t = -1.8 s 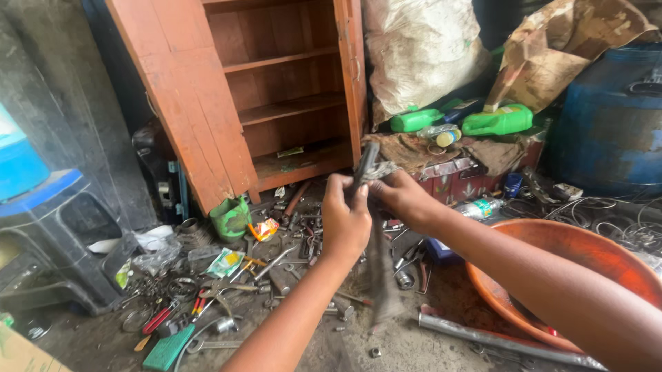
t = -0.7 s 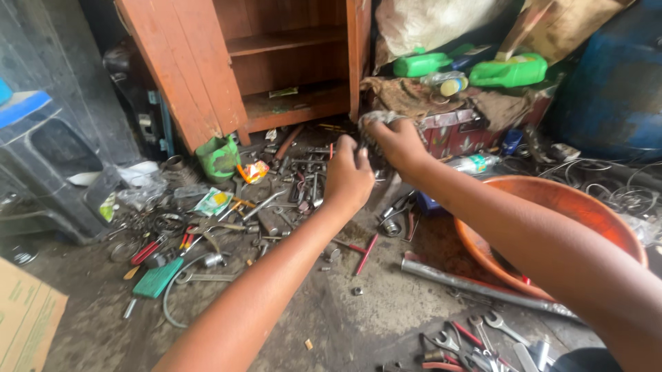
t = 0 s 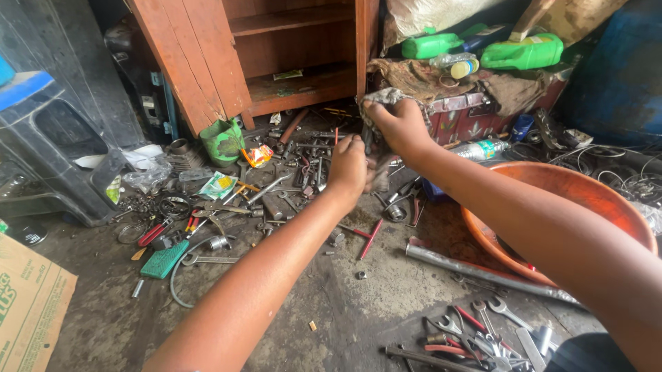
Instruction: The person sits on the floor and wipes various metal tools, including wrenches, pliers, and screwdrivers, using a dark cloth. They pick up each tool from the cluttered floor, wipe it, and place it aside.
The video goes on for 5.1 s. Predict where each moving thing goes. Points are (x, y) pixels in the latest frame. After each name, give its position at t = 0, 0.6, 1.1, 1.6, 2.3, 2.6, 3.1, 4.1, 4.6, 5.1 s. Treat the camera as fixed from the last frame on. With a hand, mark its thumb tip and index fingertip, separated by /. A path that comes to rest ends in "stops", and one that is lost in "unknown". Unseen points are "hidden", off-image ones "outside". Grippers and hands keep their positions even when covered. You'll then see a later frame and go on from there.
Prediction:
dirty dark cloth: (381, 129) (379, 125) (388, 183) (388, 140) (378, 132) (381, 182) (383, 138) (379, 177) (377, 142) (396, 136)
dark metal tube socket: (367, 139) (363, 139) (357, 132) (351, 136) (362, 145) (367, 145) (368, 148) (368, 146) (369, 126) (370, 101)
left hand: (358, 134)/(374, 148) (361, 130)/(367, 153) (345, 136)/(360, 154) (340, 140)/(353, 156) (367, 151)/(360, 143) (372, 148)/(362, 141) (359, 162)/(352, 163) (368, 140)/(352, 142) (357, 117)/(355, 144) (387, 97)/(367, 115)
right hand: (367, 103)/(378, 125) (360, 115)/(364, 121) (381, 136)/(373, 143) (397, 138)/(391, 136) (367, 129)/(366, 136) (384, 98)/(369, 124) (392, 151)/(395, 150) (383, 110)/(379, 118) (391, 96)/(383, 106) (403, 48)/(400, 64)

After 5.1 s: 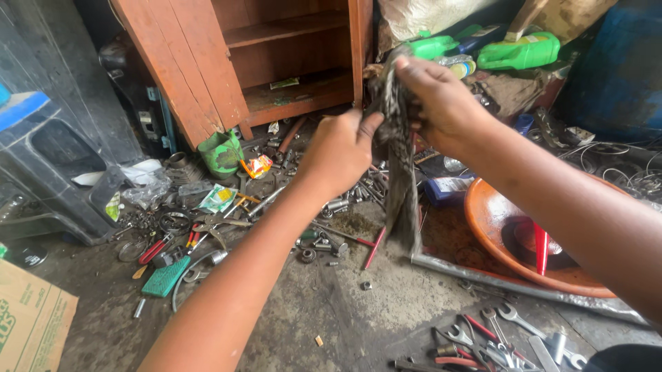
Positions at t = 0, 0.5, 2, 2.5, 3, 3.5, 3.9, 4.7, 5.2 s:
dirty dark cloth: (398, 150) (397, 165) (414, 164) (417, 187) (429, 180) (402, 191) (393, 185) (379, 199) (389, 204)
dark metal tube socket: (370, 116) (383, 93) (421, 338) hidden hidden hidden hidden hidden hidden
red T-handle wrench: (346, 236) (346, 236) (346, 236) (346, 236) (346, 236) (346, 236) (348, 166) (315, 160) (307, 184)
left hand: (387, 111)/(367, 129) (388, 98)/(377, 114) (404, 344)/(404, 334) (359, 291)/(357, 271) (358, 290)/(361, 283) (369, 260)/(357, 259) (370, 260)/(368, 258) (317, 162)/(313, 171) (315, 160)/(313, 170)
right hand: (402, 61)/(399, 78) (426, 55)/(412, 58) (421, 114)/(414, 119) (427, 120)/(418, 136) (416, 129)/(417, 132) (390, 153)/(395, 159) (381, 145)/(384, 150) (371, 145)/(381, 157) (379, 148)/(368, 144)

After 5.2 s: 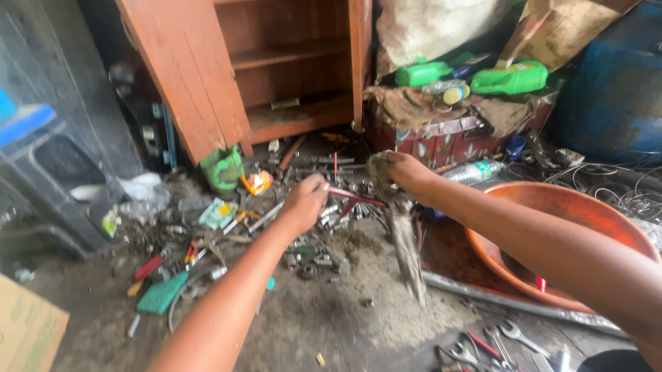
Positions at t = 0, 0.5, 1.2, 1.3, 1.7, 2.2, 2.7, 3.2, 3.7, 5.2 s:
dirty dark cloth: (401, 227) (393, 231) (388, 241) (383, 231) (405, 236) (392, 241) (414, 218) (410, 236) (416, 203) (394, 189)
red T-handle wrench: (344, 210) (353, 240) (328, 211) (335, 202) (358, 225) (357, 227) (379, 209) (372, 204) (393, 213) (382, 201)
left hand: (328, 185)/(326, 194) (348, 181)/(344, 189) (309, 158)/(310, 172) (306, 167)/(304, 180) (319, 190)/(315, 199) (324, 191)/(321, 203) (330, 178)/(333, 193) (351, 197)/(364, 221) (400, 246)/(406, 245) (378, 215)/(375, 244)
right hand: (390, 173)/(378, 168) (362, 196)/(363, 191) (386, 195)/(388, 193) (386, 193)/(383, 184) (398, 193)/(404, 186) (393, 196)/(391, 187) (405, 178)/(403, 171) (398, 154)/(411, 162) (414, 139)/(416, 152) (390, 154)/(402, 151)

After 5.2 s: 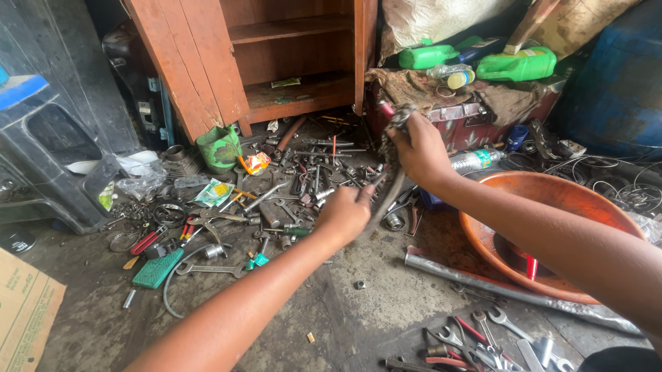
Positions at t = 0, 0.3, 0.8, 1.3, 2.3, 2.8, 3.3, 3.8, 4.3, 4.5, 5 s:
dirty dark cloth: (391, 165) (426, 176) (448, 147) (439, 159) (378, 161) (377, 138) (372, 201) (381, 230) (410, 199) (420, 206) (558, 235)
red T-handle wrench: (379, 178) (410, 205) (380, 185) (356, 189) (368, 181) (372, 168) (387, 138) (362, 173) (353, 168) (337, 165) (175, 200)
left hand: (372, 191)/(368, 219) (382, 237)/(390, 239) (352, 210)/(344, 239) (336, 188)/(338, 227) (360, 207)/(367, 222) (364, 192)/(368, 197) (340, 156)/(334, 153) (353, 138)/(339, 145) (314, 139)/(306, 150) (296, 131)/(285, 146) (128, 181)/(119, 191)
right hand: (390, 129)/(403, 127) (402, 107)/(410, 106) (470, 50)/(475, 45) (444, 128)/(449, 116) (377, 161)/(366, 156) (378, 142)/(362, 141) (384, 140)/(376, 147) (366, 183)/(372, 184) (410, 184)/(416, 176) (406, 183)/(414, 176) (542, 182)/(545, 183)

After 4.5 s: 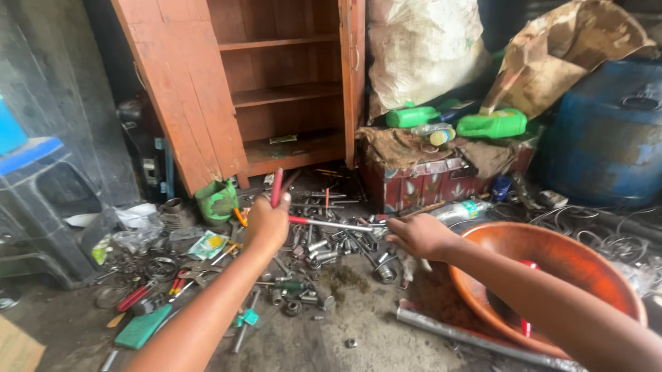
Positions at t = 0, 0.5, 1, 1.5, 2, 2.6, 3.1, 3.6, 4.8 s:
dirty dark cloth: (409, 258) (553, 283) (480, 261) (467, 272) (389, 281) (348, 303) (379, 278) (379, 284) (419, 210)
red T-handle wrench: (323, 224) (172, 263) outside outside stops
metal socket extension bar: hidden hidden hidden hidden (337, 242) (330, 250) (351, 230) (346, 227) hidden
left hand: (286, 193)/(277, 206) (130, 246)/(121, 255) (365, 318)/(357, 314) (424, 371)/(416, 366) (354, 278)/(343, 250) (337, 257)/(327, 255) (339, 230)/(340, 246) (326, 205)/(325, 219) (278, 290)/(286, 280)
right hand: (393, 237)/(400, 229) (527, 230)/(531, 230) (468, 217)/(465, 211) (442, 232)/(442, 224) (344, 252)/(350, 244) (345, 257)/(343, 248) (366, 224)/(362, 224) (366, 242)/(358, 239) (426, 180)/(425, 186)

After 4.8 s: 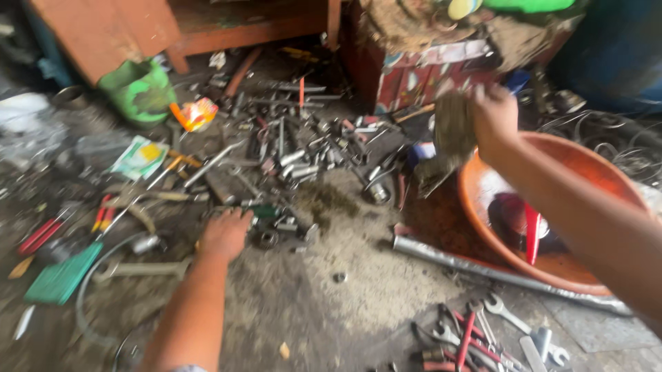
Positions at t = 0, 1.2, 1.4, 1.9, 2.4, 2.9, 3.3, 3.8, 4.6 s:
dirty dark cloth: (450, 134) (438, 231) (398, 253) (389, 269) (395, 215) (406, 309) (391, 289) (381, 219) (402, 310)
green-handled screwdriver: (259, 212) (339, 229) (366, 218) (321, 135) (348, 198) (359, 233) (287, 260) (357, 246) (371, 291)
left hand: (238, 233)/(247, 218) (339, 223)/(330, 203) (371, 211)/(350, 196) (293, 76)/(253, 88) (316, 156)/(301, 169) (337, 199)/(318, 207) (281, 208)/(263, 214) (344, 223)/(352, 214) (385, 260)/(364, 215)
right hand: (471, 88)/(467, 98) (426, 178)/(412, 185) (413, 218)/(392, 215) (410, 239)/(408, 241) (405, 204)/(400, 207) (385, 253)/(394, 251) (398, 256)/(395, 259) (381, 249)/(368, 243) (417, 276)/(399, 253)

